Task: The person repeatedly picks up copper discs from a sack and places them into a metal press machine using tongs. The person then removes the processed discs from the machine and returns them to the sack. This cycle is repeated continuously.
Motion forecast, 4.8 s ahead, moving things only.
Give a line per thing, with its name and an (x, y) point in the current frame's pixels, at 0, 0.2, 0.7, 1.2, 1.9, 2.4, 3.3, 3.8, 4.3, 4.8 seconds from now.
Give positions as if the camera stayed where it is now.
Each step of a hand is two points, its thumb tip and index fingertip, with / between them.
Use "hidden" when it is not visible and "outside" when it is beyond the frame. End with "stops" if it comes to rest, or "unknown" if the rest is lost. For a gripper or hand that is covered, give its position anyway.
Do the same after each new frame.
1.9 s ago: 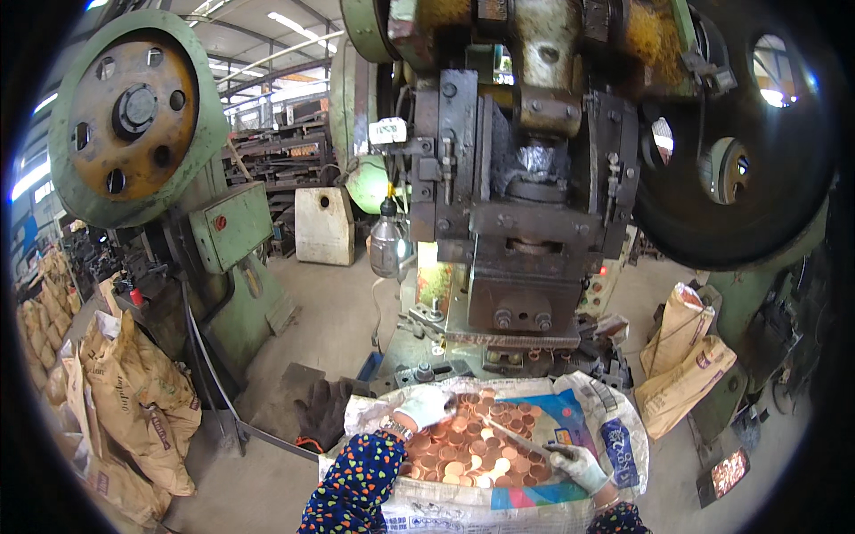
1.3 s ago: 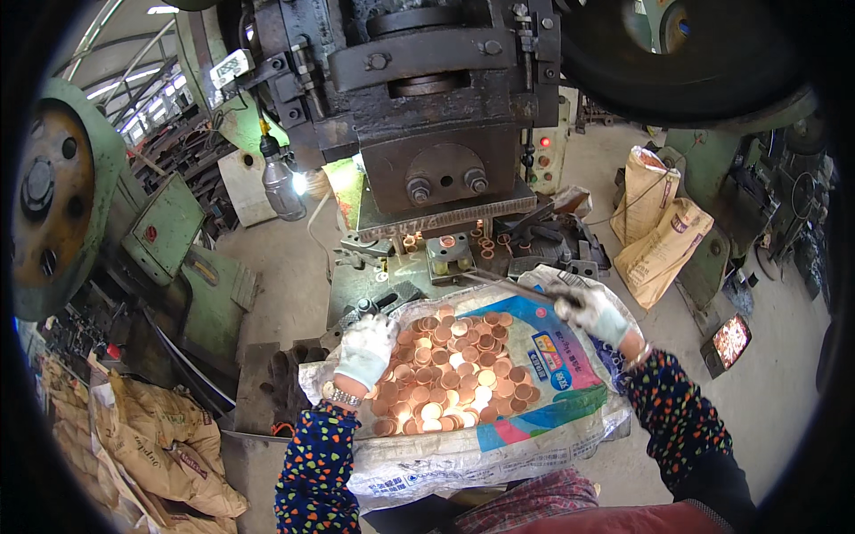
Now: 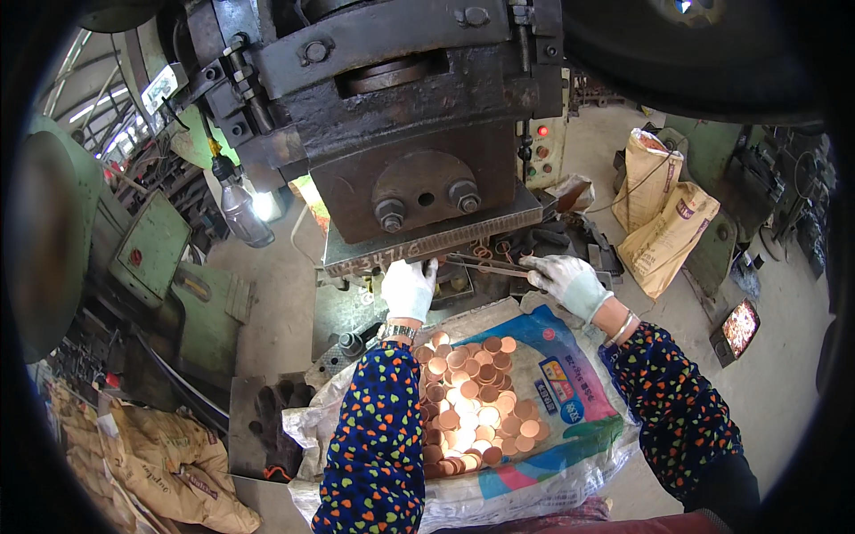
metal tongs: (494, 266) (487, 270) (485, 363) (480, 350) (499, 355) (513, 303) (504, 243) (502, 249) (486, 265) (500, 370)
left hand: (435, 261)/(420, 261) (433, 277)/(425, 268) (436, 389)/(443, 364) (439, 369)/(431, 346) (441, 397)/(444, 387) (449, 362)/(445, 350) (443, 248)/(430, 246) (446, 245)/(432, 251) (436, 267)/(430, 261) (436, 380)/(430, 355)
right hand: (531, 278)/(526, 264) (525, 283)/(521, 269) (518, 379)/(512, 366) (519, 367)/(511, 355) (530, 368)/(521, 352) (557, 322)/(552, 305) (535, 253)/(527, 237) (538, 259)/(530, 243) (532, 275)/(524, 263) (550, 381)/(543, 368)

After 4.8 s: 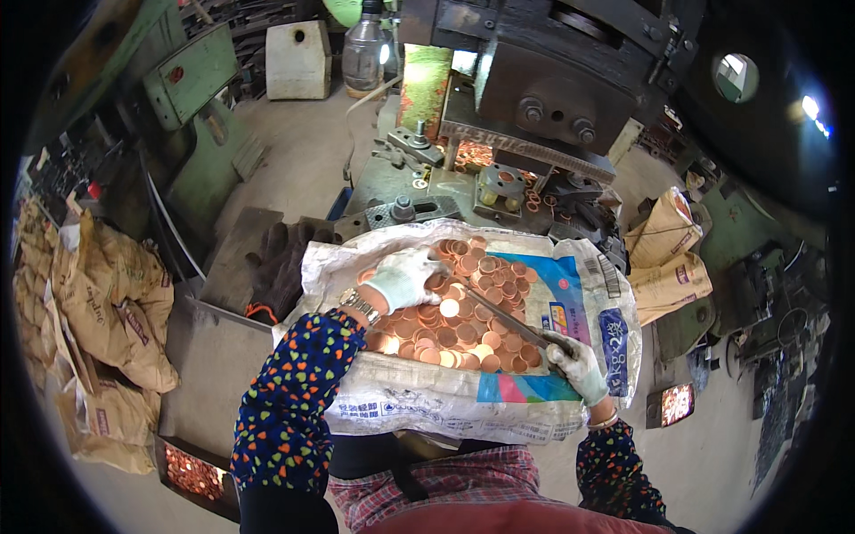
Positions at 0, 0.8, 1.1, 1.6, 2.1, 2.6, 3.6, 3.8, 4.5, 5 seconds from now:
metal tongs: (505, 318) (510, 311) (559, 295) (555, 255) (545, 193) (551, 201) (552, 285) (555, 291) (538, 300) (538, 294)
copper disc: hidden (438, 259) (438, 249) (442, 274) (476, 193) (500, 175) (506, 171) stops
left hand: (439, 302)/(443, 274) (439, 258)/(437, 251) (437, 250)/(434, 238) (445, 259)/(440, 251) (465, 193)/(460, 184) (500, 170)/(478, 170) (500, 253)/(497, 241) (517, 271)/(518, 256) (479, 272)/(479, 262) (462, 240)/(456, 230)
right hand: (550, 349)/(543, 335) (554, 344)/(545, 329) (574, 344)/(565, 320) (589, 291)/(583, 276) (573, 216)/(571, 201) (582, 230)/(580, 215) (579, 324)/(576, 303) (576, 340)/(572, 321) (561, 341)/(560, 320) (573, 335)/(565, 319)

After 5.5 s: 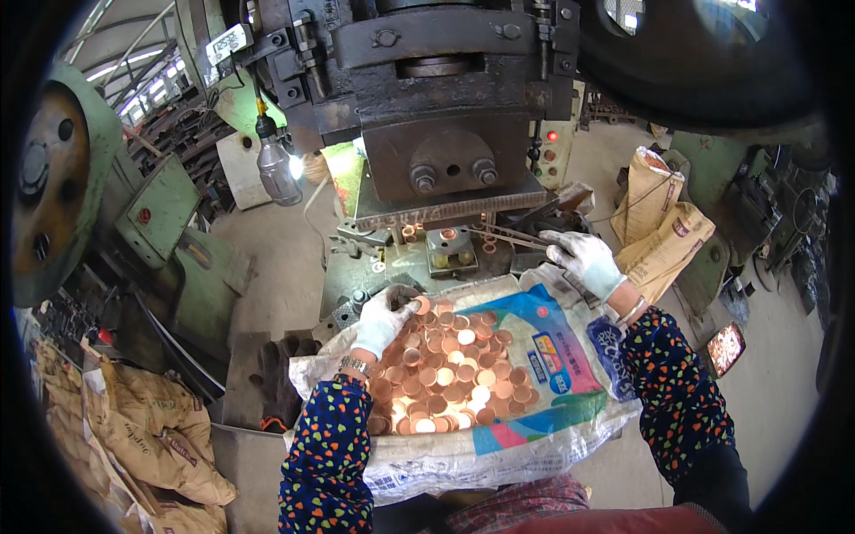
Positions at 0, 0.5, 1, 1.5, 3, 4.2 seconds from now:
metal tongs: (514, 238) (518, 229) (500, 249) (494, 257) (514, 364) (498, 238)
copper disc: (421, 306) (427, 257) (451, 239) (450, 237) hidden hidden
left hand: (415, 303)/(413, 296) (422, 255)/(419, 252) (450, 237)/(436, 235) (450, 307)/(447, 293) (513, 404)/(522, 380) (408, 275)/(405, 271)
right hand: (550, 254)/(545, 238) (542, 241)/(538, 225) (542, 265)/(538, 253) (532, 272)/(528, 259) (551, 383)/(547, 369) (533, 249)/(529, 236)

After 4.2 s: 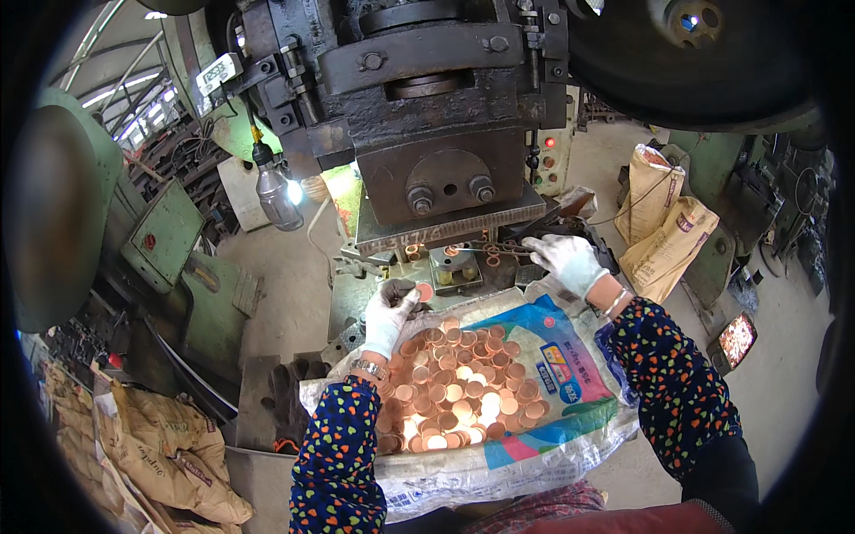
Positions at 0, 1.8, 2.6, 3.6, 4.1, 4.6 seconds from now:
metal tongs: (500, 248) (501, 372) (500, 376) (502, 251) (492, 252) (502, 258)
copper disc: (423, 292) (450, 250) (450, 250) (450, 250) hidden hidden
copper disc: hidden hidden hidden (441, 309) (444, 267) (448, 256)
left hand: (414, 291)/(411, 287) (495, 373)/(499, 358) (482, 381)/(482, 356) (436, 307)/(433, 300) (437, 264)/(432, 261) (443, 252)/(430, 256)
right hand: (535, 257)/(531, 244) (551, 393)/(540, 377) (546, 396)/(537, 378) (539, 262)/(532, 247) (535, 263)/(525, 246) (544, 269)/(536, 254)

